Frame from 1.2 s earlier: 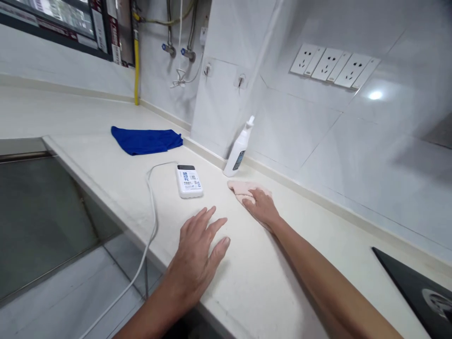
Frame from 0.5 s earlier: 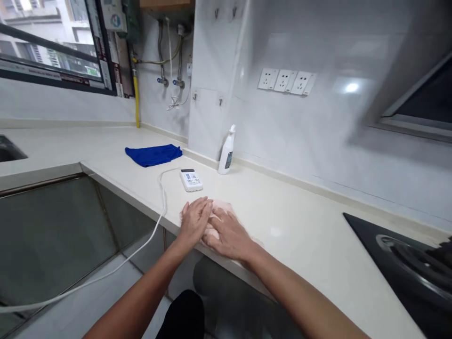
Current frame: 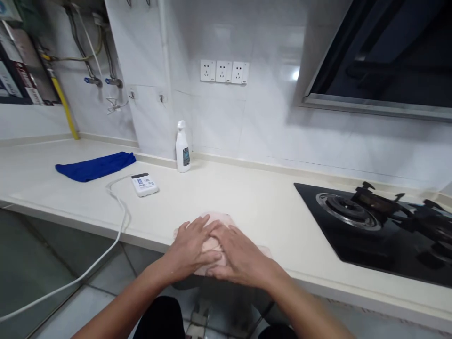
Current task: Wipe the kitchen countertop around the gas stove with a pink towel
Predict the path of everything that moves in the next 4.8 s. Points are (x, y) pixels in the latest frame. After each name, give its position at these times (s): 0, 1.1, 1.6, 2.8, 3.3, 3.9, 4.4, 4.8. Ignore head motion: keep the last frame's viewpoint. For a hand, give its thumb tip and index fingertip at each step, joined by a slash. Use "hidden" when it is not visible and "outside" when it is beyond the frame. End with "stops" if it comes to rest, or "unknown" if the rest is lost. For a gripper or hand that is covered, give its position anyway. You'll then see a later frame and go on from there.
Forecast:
pink towel: (218, 241) (326, 257) (286, 193) (291, 225) (304, 260) (276, 263) (437, 282) (318, 257)
left hand: (220, 254)/(219, 225) (354, 272)/(336, 241) (294, 191)/(290, 184) (306, 236)/(300, 222) (314, 274)/(316, 252) (231, 240)/(231, 224) (214, 229)/(213, 219) (215, 230)/(214, 220)
right hand: (210, 275)/(206, 238) (376, 267)/(361, 256) (386, 260)/(381, 257) (391, 261)/(369, 246) (402, 281)/(392, 265) (278, 281)/(276, 251) (415, 254)/(426, 258) (302, 243)/(303, 233)

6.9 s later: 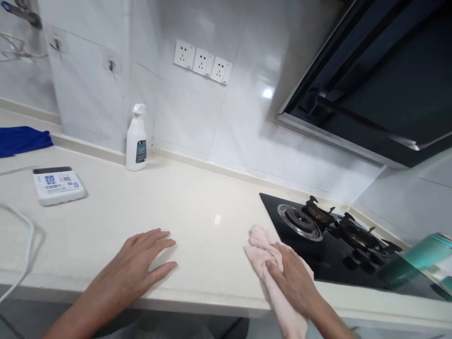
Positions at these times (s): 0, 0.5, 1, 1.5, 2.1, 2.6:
pink towel: (278, 275) (255, 210) (190, 201) (126, 267) (196, 255) (233, 248)
left hand: (172, 266)/(174, 245) (169, 267)/(176, 247) (170, 259)/(169, 243) (97, 259)/(109, 236) (101, 239)/(106, 229) (110, 238)/(118, 225)
right hand: (269, 262)/(270, 248) (247, 199)/(253, 195) (176, 193)/(185, 186) (87, 288)/(92, 241) unknown

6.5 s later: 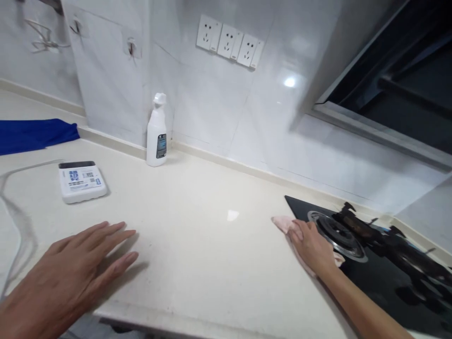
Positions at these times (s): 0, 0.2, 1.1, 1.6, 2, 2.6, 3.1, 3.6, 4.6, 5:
pink towel: (302, 243) (289, 212) (166, 185) (128, 282) outside (200, 278) (144, 253) (226, 187) (273, 225) (181, 227)
right hand: (293, 230)/(293, 223) (278, 200)/(282, 199) (151, 189)/(150, 184) (115, 318)/(81, 319) outside (226, 243)/(222, 221) (132, 266)/(122, 237) (226, 182)/(225, 177) (269, 217)/(272, 210) (164, 231)/(171, 207)

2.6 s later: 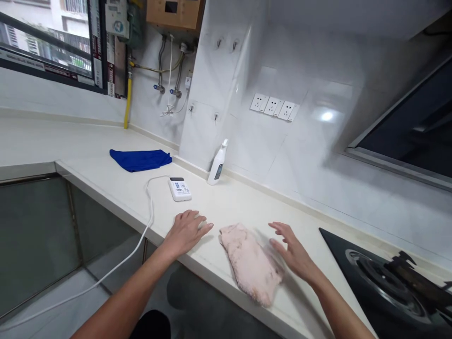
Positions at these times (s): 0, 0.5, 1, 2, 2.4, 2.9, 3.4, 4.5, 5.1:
pink towel: (249, 263) (213, 238) (262, 207) (308, 249) (233, 228) (257, 245) (342, 323) (213, 250) (327, 321)
left hand: (209, 225)/(207, 223) (203, 224)/(207, 212) (195, 225)/(200, 215) (203, 221)/(204, 217) (205, 216)/(202, 211) (205, 217)/(202, 215) (209, 221)/(205, 217) (229, 237)/(228, 225) outside/(370, 325)
right hand: (269, 241)/(265, 228) (209, 242)/(203, 223) (263, 202)/(262, 199) (304, 239)/(306, 234) (224, 227)/(227, 212) (259, 244)/(252, 233) (347, 317)/(339, 295) (188, 270)/(194, 243) outside/(326, 329)

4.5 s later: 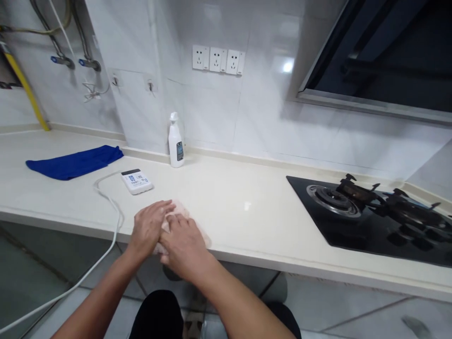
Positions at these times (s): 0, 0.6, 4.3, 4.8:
pink towel: (182, 229) (290, 246) (271, 182) (293, 213)
left hand: (193, 213)/(194, 202) (332, 298)/(314, 237) (288, 183)/(286, 178) (315, 219)/(317, 215)
right hand: (159, 255)/(158, 230) (292, 269)/(287, 252) unknown

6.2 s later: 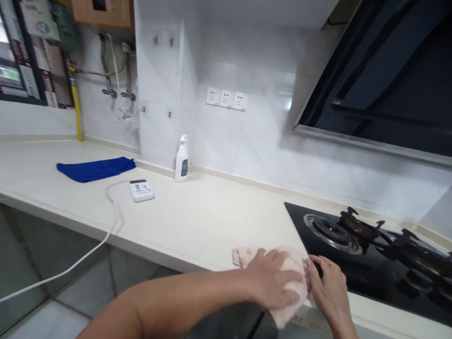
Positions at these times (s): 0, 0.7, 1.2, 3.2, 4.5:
pink towel: (277, 280) (145, 230) (203, 247) (234, 182) (202, 181)
left hand: (302, 299)/(303, 279) (154, 227)/(160, 215) (215, 246)/(221, 230) (222, 246)/(221, 240) (224, 243)/(221, 239)
right hand: (308, 263)/(308, 259) (304, 267)/(305, 263) (265, 252)/(261, 245) (228, 185)/(230, 185) (192, 182)/(193, 180)

